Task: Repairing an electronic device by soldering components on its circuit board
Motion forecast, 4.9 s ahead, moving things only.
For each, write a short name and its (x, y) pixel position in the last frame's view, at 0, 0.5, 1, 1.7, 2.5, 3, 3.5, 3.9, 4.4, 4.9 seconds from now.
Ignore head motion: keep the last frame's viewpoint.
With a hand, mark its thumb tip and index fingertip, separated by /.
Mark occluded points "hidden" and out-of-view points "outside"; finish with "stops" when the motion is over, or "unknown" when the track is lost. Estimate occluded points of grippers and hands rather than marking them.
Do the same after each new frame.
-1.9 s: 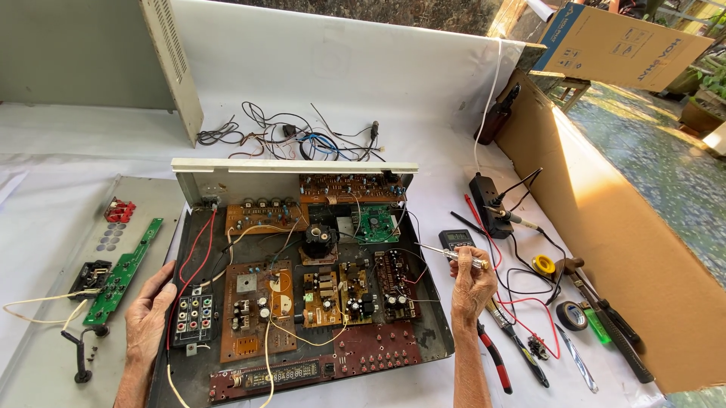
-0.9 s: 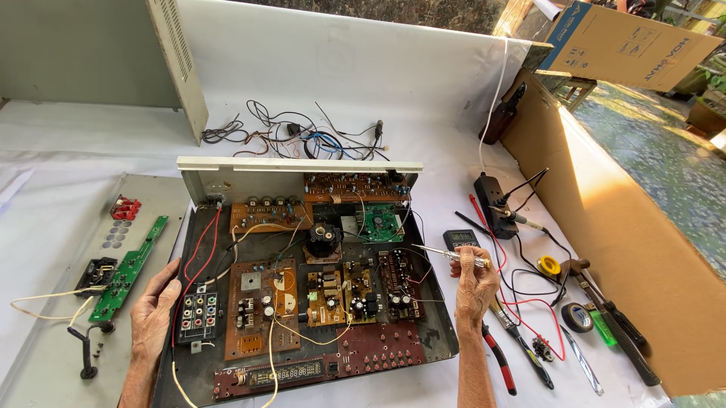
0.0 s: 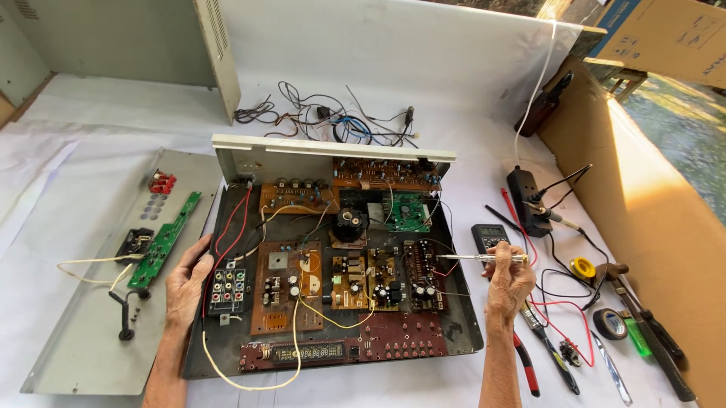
clear-handled tester screwdriver: (483, 257) (492, 267) (478, 278) (464, 281) (445, 288) (452, 282) (449, 290) (417, 297) (419, 299) (415, 291)
right hand: (503, 242)/(490, 252) (521, 248)/(501, 263) (492, 252)/(482, 272) (467, 255)/(459, 276) (441, 265)/(439, 284) (456, 256)/(451, 275) (461, 258)/(455, 279) (415, 275)/(413, 290) (414, 274)/(413, 292) (417, 271)/(413, 284)

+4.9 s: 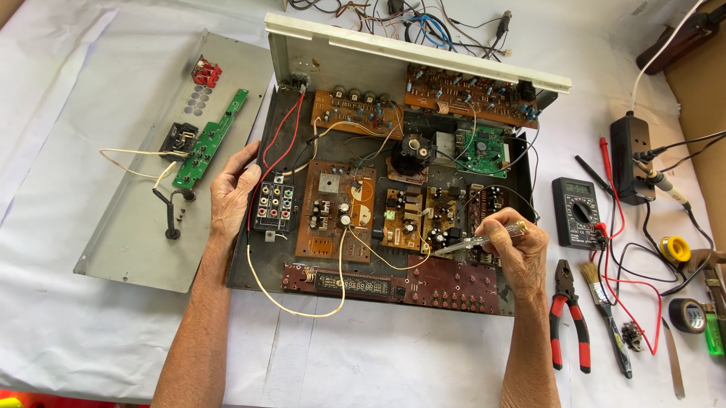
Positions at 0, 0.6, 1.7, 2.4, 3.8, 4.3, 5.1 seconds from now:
clear-handled tester screwdriver: (479, 240) (497, 236) (509, 219) (508, 215) (502, 210) (503, 211) (495, 208)
right hand: (487, 219)/(477, 232) (523, 211)/(503, 229) (538, 203)/(518, 214) (535, 204)/(519, 210) (527, 199)/(513, 205) (529, 198)/(514, 205) (521, 200)/(506, 207)

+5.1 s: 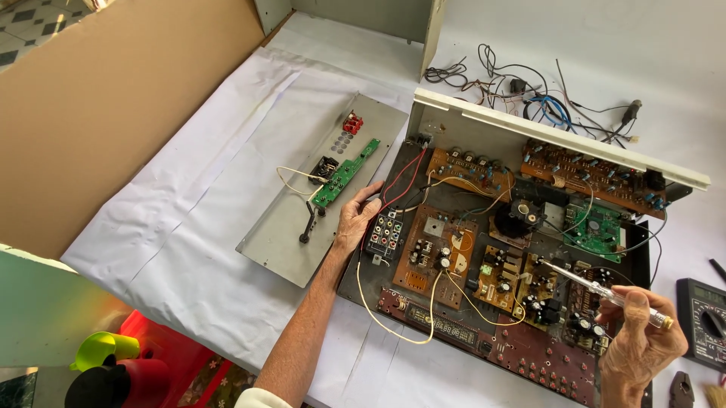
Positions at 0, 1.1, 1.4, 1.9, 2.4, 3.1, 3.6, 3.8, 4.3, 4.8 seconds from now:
clear-handled tester screwdriver: (605, 292) (566, 305) (528, 299) (493, 284) (476, 276) (462, 263) (444, 255) (443, 256) (459, 257) (452, 249)
right hand: (638, 290)/(618, 294) (592, 302)/(575, 300) (555, 303)/(543, 298) (500, 295)/(499, 281) (480, 278)/(477, 272) (468, 262)/(466, 259) (442, 249)/(440, 248) (438, 251)/(439, 250) (459, 253)/(459, 253) (437, 239)/(443, 245)

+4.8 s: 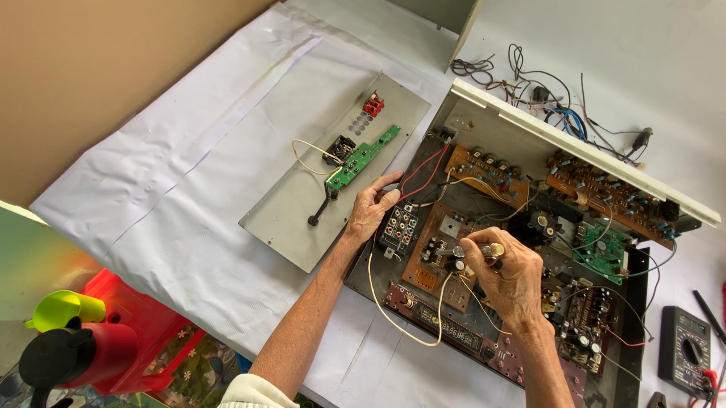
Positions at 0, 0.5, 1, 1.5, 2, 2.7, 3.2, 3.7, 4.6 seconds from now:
clear-handled tester screwdriver: (476, 250) (543, 267) (625, 275) (611, 262) (651, 274) (627, 270) (651, 275) (651, 308) (655, 343)
right hand: (462, 239)/(466, 245) (552, 255)/(548, 259) (657, 270)/(643, 272) (637, 259)/(626, 262) (685, 277)/(670, 276) (658, 271)/(644, 269) (679, 284)/(662, 272) (674, 314)/(662, 308) (681, 344)/(661, 343)

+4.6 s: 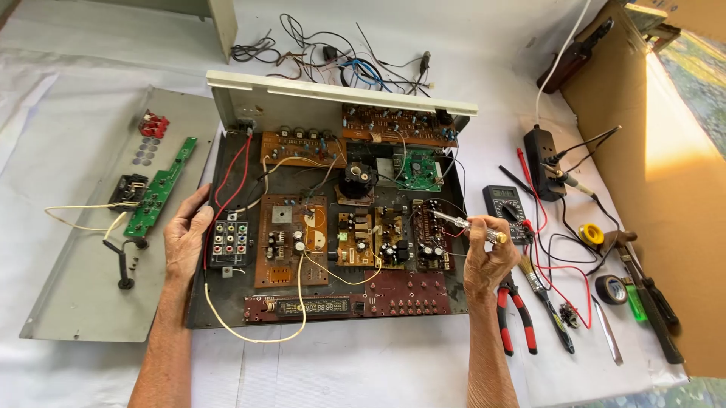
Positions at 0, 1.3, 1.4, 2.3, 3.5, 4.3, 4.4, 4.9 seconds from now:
clear-handled tester screwdriver: (467, 226) (460, 220) (459, 220) (490, 222) (491, 238) (468, 237) stops
right hand: (480, 217)/(472, 223) (464, 215)/(460, 216) (461, 214)/(458, 216) (500, 212)/(490, 218) (519, 218)/(498, 230) (480, 216)/(468, 231) stops

